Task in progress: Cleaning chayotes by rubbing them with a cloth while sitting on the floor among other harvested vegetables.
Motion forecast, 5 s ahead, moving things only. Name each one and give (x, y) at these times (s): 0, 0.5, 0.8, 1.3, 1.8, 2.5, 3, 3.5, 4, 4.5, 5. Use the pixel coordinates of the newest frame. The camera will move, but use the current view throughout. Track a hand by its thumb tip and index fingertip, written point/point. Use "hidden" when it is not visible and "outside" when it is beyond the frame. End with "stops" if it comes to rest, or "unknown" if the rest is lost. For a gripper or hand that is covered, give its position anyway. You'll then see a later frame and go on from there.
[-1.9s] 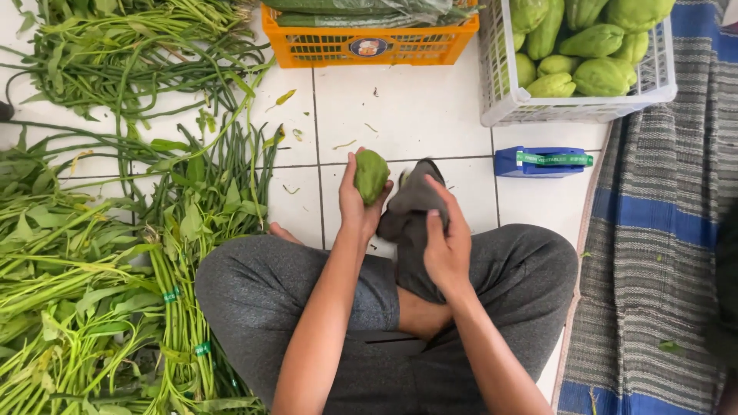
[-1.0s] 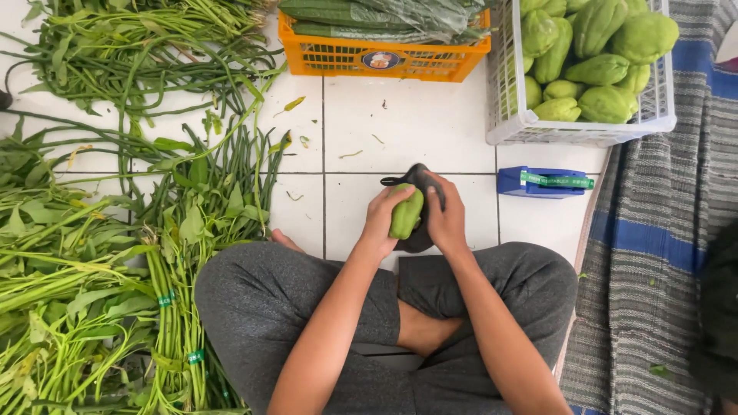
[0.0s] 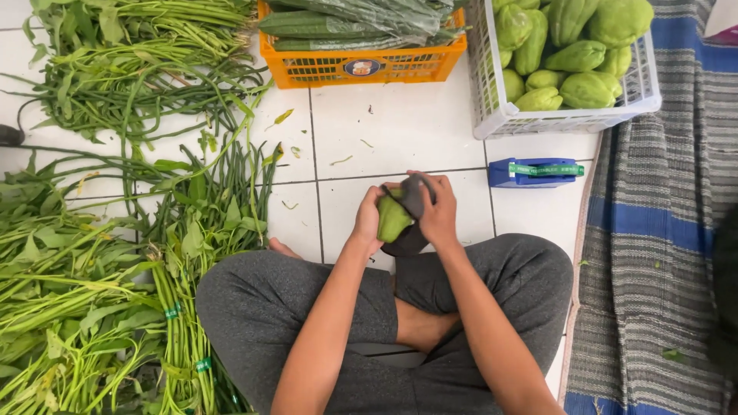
green chayote: (393, 217) (380, 193) (387, 212) (379, 191) (376, 198) (379, 202) (385, 201) (385, 211) (381, 196) (384, 221) (375, 202)
gray and green cloth: (411, 210) (377, 209) (391, 199) (402, 196) (394, 212) (409, 209) (392, 221) (407, 212) (383, 208) (402, 213) (385, 205)
left hand: (386, 185)/(397, 186) (355, 173)/(373, 171) (368, 180)/(386, 177) (366, 176)/(371, 165) (367, 173)/(375, 170) (356, 166)/(388, 178) (366, 172)/(389, 181) (368, 178)/(382, 189) (373, 178)/(385, 176) (384, 193)/(389, 202) (357, 178)/(373, 183)
right hand: (422, 186)/(414, 174) (376, 221)/(372, 208) (394, 199)/(388, 188) (395, 208)/(400, 189) (396, 200)/(384, 196) (434, 185)/(409, 181) (386, 226)/(383, 214) (413, 177)/(407, 180) (373, 226)/(374, 210) (419, 187)/(411, 183) (392, 216)/(392, 201)

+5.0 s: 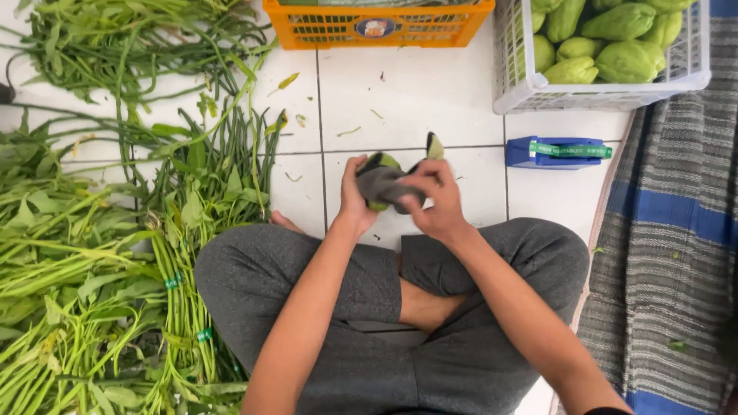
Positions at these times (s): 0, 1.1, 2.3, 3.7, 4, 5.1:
green chayote: (382, 181) (383, 178) (386, 170) (403, 193) (386, 183) (395, 191)
gray and green cloth: (392, 184) (386, 181) (384, 174) (416, 163) (411, 170) (410, 185)
left hand: (363, 154)/(380, 160) (366, 158)/(368, 155) (369, 150)/(380, 149) (393, 159)/(403, 168) (374, 155)/(385, 159) (378, 161)/(402, 166)
right hand: (399, 197)/(400, 180) (391, 192)/(392, 179) (373, 188)/(380, 178) (414, 152)/(419, 143) (401, 165)/(404, 163) (406, 153)/(406, 150)

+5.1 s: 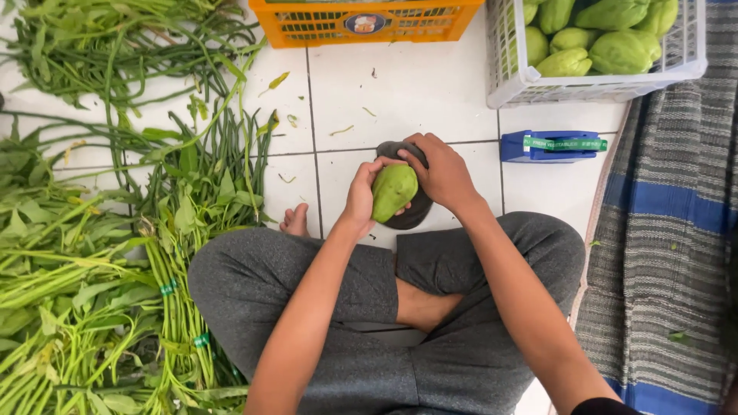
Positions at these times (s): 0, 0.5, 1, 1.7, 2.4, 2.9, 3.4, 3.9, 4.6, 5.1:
green chayote: (393, 190) (384, 177) (386, 183) (388, 179) (379, 176) (384, 177) (388, 177) (393, 173) (400, 173) (398, 166)
gray and green cloth: (408, 184) (381, 180) (409, 181) (381, 180) (429, 161) (368, 177) (399, 167) (409, 164) (413, 156) (411, 155)
left hand: (376, 160)/(400, 165) (358, 152)/(381, 156) (374, 155)/(390, 152) (375, 157)/(393, 155) (368, 150)/(380, 143) (374, 161)/(380, 155) (405, 170)/(388, 152) (401, 181)/(389, 150) (412, 190)/(392, 156) (413, 176)/(391, 152)
right hand: (404, 152)/(404, 149) (374, 198)/(375, 183) (428, 149)/(420, 143) (383, 199)/(376, 171) (457, 158)/(457, 137) (383, 196)/(373, 165) (418, 159)/(407, 167) (411, 160)/(405, 161) (416, 156)/(412, 151) (430, 150)/(415, 147)

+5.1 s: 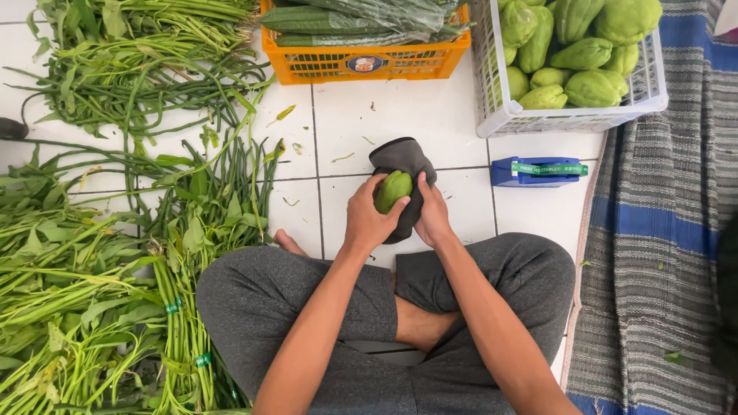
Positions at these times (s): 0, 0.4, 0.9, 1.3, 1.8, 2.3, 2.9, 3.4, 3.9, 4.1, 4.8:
green chayote: (393, 190) (374, 176) (386, 199) (380, 190) (382, 197) (382, 183) (383, 188) (379, 193) (376, 197) (377, 196) (382, 196)
gray and green cloth: (406, 180) (402, 192) (384, 178) (424, 173) (399, 174) (423, 164) (404, 177) (372, 203) (424, 177) (386, 194) (384, 194)
left hand: (408, 199)/(387, 177) (385, 190)/(370, 165) (404, 211)/(385, 184) (399, 203)/(380, 172) (401, 207)/(377, 182) (398, 198)/(374, 173) (370, 171)/(371, 164) (348, 184)/(367, 177) (357, 173)/(385, 188) (367, 177)/(388, 192) (377, 182)/(391, 197)
right hand: (423, 175)/(410, 172) (429, 174)/(410, 171) (408, 192)/(395, 180) (441, 181)/(424, 177) (423, 184)/(404, 199) (426, 186)/(412, 173) (413, 198)/(399, 189) (392, 213)/(368, 203) (441, 185)/(443, 175) (376, 216)/(367, 191) (384, 220)/(372, 197)

